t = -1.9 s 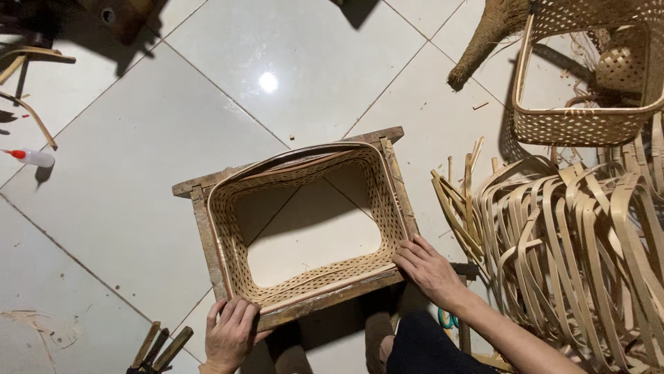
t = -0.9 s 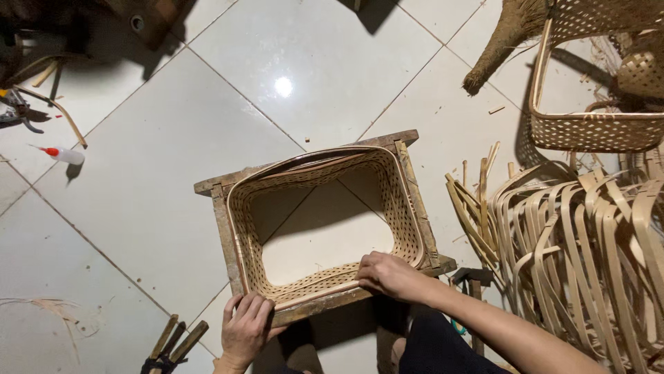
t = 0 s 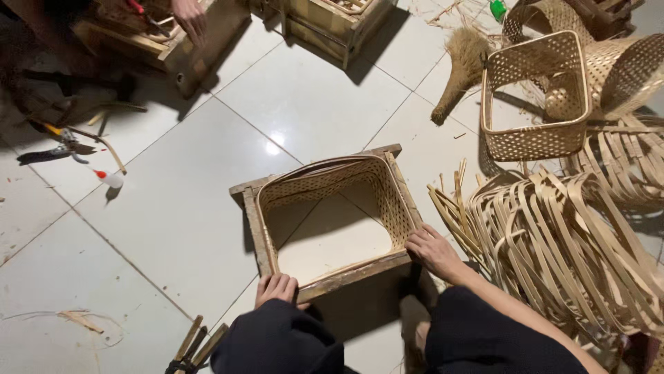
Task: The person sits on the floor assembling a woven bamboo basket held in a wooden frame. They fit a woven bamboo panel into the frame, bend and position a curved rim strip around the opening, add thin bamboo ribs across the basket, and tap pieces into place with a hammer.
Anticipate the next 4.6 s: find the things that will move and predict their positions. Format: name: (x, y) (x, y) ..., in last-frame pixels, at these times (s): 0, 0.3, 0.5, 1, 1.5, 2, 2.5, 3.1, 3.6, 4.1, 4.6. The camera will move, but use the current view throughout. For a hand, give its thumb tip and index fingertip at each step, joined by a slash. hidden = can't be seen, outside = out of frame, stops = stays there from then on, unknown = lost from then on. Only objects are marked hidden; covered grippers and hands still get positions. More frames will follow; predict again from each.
wooden frame holding woven basket: (332, 226) (326, 228) (326, 233) (328, 235) (328, 231) (327, 233) (327, 233) (327, 233) (327, 233) (321, 236) (327, 237)
curved bamboo rim strip: (320, 161) (321, 160) (317, 167) (316, 179) (320, 198) (324, 219) (323, 210) (326, 212) (322, 211) (322, 205) (323, 204)
left hand: (307, 307)/(292, 286) (302, 299)/(293, 281) (302, 310)/(292, 289) (308, 328)/(294, 303) (254, 237)/(245, 237) (258, 234)/(240, 237) (325, 215)/(330, 187) (334, 208)/(337, 204) (333, 209)/(335, 207) (330, 202)/(332, 204) (331, 204)/(329, 203)
right hand: (414, 252)/(409, 245) (403, 266)/(411, 245) (403, 274)/(408, 255) (350, 178)/(334, 170) (322, 196)/(320, 193) (330, 215)/(330, 212) (338, 209)/(331, 201) (411, 215)/(412, 203) (407, 210)/(406, 208) (415, 216)/(423, 213) (428, 273)/(417, 262)

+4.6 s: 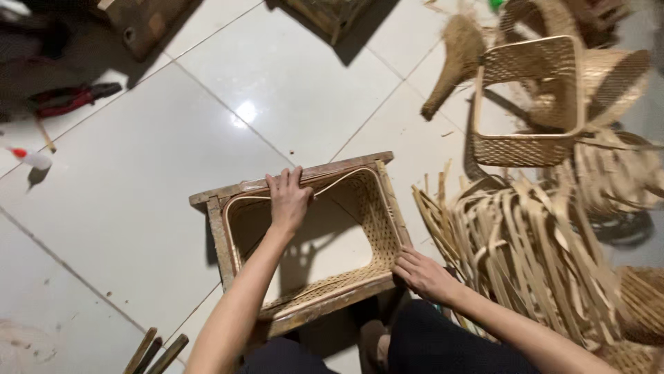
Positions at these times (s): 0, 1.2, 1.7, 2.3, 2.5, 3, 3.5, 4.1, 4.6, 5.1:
wooden frame holding woven basket: (306, 244) (310, 251) (308, 253) (288, 263) (285, 263) (264, 251) (250, 214) (264, 228) (293, 235) (303, 241)
curved bamboo rim strip: (299, 195) (299, 190) (302, 185) (301, 199) (302, 199) (299, 190) (322, 178) stops
thin bamboo rib: hidden hidden hidden hidden hidden hidden hidden (451, 246) (449, 151) (302, 249)
left hand: (308, 197)/(306, 196) (321, 209)/(293, 192) (318, 204)/(295, 185) (329, 314)/(327, 306) (330, 329)/(324, 303) (281, 332)/(298, 291) (246, 291)/(276, 265) (306, 301)/(308, 293) (372, 269)/(367, 248) (210, 209)/(221, 209)
right hand: (404, 276)/(394, 264) (313, 310)/(324, 302) (316, 310)/(322, 300) (382, 283)/(393, 282) (388, 290)/(393, 285) (429, 263)/(432, 253) (423, 263)/(428, 258) (443, 254)/(445, 246) (445, 130)/(426, 125) (245, 179)/(248, 186)

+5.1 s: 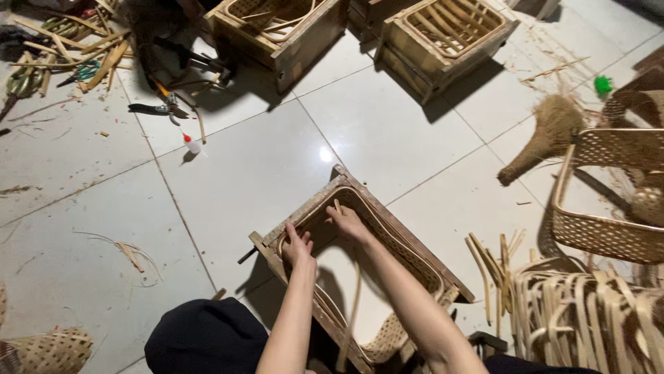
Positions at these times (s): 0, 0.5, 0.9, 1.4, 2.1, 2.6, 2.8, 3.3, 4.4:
curved bamboo rim strip: (389, 234) (388, 235) (390, 236) (388, 241) (388, 241) (388, 241) (388, 241) (388, 241) (388, 250)
thin bamboo rib: (357, 278) (334, 271) (339, 270) (330, 302) (339, 298) (445, 234) (456, 253) (451, 332) (451, 332)
left hand: (290, 221)/(298, 224) (287, 228)/(296, 231) (288, 230)/(299, 233) (300, 223)/(302, 213) (277, 234)/(281, 225) (274, 231)/(280, 223) (266, 239)/(270, 228) (274, 248)/(267, 236) (275, 258)/(266, 247)
right hand: (325, 203)/(325, 211) (312, 210)/(318, 215) (315, 212)/(318, 216) (312, 303)/(318, 304) (324, 282)/(325, 288) (426, 210)/(431, 219) (441, 233)/(446, 239) (395, 238)/(392, 226) (304, 232)/(303, 234)

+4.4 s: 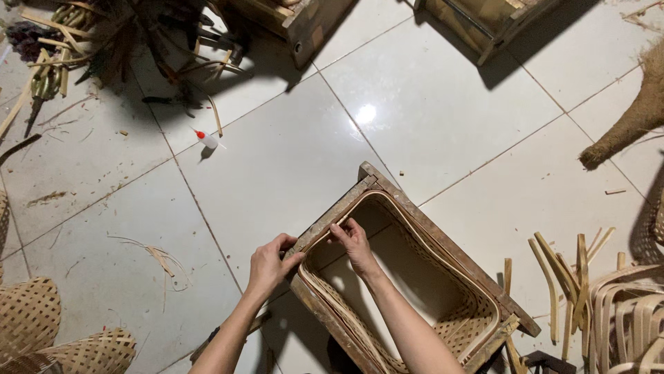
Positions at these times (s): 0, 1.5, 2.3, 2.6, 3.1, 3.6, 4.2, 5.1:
left hand: (303, 256)/(293, 242) (301, 254)/(297, 254) (302, 252)/(298, 255) (303, 254)/(300, 256) (298, 249)/(299, 242) (314, 262)/(301, 253) (319, 263)/(316, 257) (303, 251)/(308, 242)
right hand: (333, 227)/(333, 226) (331, 229)/(332, 228) (330, 230)/(333, 229) (333, 230)/(334, 229) (338, 224)/(336, 233) (325, 295)/(334, 300) (330, 296)/(334, 300) (381, 250)/(378, 251)

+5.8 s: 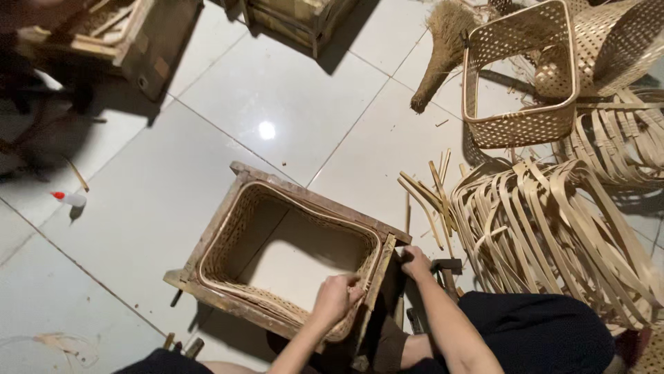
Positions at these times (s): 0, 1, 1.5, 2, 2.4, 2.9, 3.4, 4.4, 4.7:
thin bamboo rib: (407, 244) (303, 200) (312, 208) (290, 208) (289, 223) (299, 213) (305, 219) stops
thin bamboo rib: hidden hidden hidden hidden hidden hidden (440, 214) (417, 199) (304, 239)
left hand: (365, 291)/(360, 279) (365, 246)/(372, 246) (364, 256)/(368, 252) (360, 247)/(357, 230) (351, 243)/(352, 243) (347, 233)/(349, 234) (357, 318)/(354, 304) (362, 282)/(352, 250) (351, 281)/(352, 274)
right hand: (403, 259)/(402, 252) (315, 203)/(317, 195) (278, 171)/(286, 171) (281, 187)/(272, 178) (272, 206)/(272, 205) (308, 189)/(300, 178) (441, 228)/(442, 225) (406, 185)/(390, 170) (258, 218)/(265, 212)

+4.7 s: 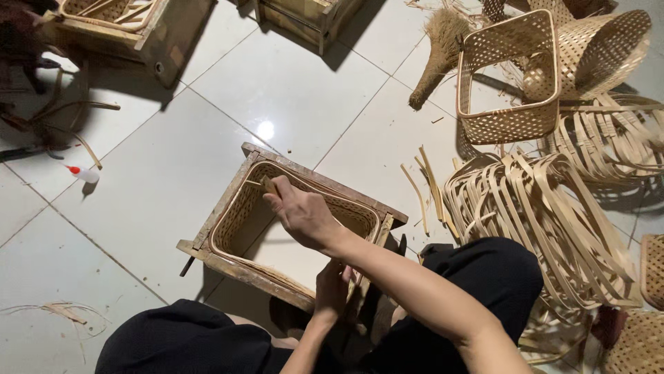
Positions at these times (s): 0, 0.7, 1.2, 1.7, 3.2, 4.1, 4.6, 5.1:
wooden frame holding woven basket: (293, 237) (293, 237) (293, 237) (293, 237) (287, 197) (294, 218) (301, 226) (314, 216)
thin bamboo rib: (306, 223) (296, 232) (292, 236) (297, 215) (294, 188) stops
hammer: (436, 253) (436, 253) (436, 253) (436, 253) (440, 282) (444, 270) (374, 173) (251, 184)
left hand: (349, 266)/(350, 260) (349, 266)/(347, 257) (339, 262)/(332, 251) (340, 248)/(327, 227) (297, 254)/(294, 223) (304, 221)/(292, 198) (309, 177)/(292, 159) (244, 258)/(221, 241)
right hand: (267, 196)/(273, 193) (271, 209)/(270, 199) (261, 219)/(259, 216) (336, 259)/(338, 250) (418, 288)/(426, 273) (439, 272)/(445, 268) (376, 185)/(378, 180) (281, 202)/(262, 185)

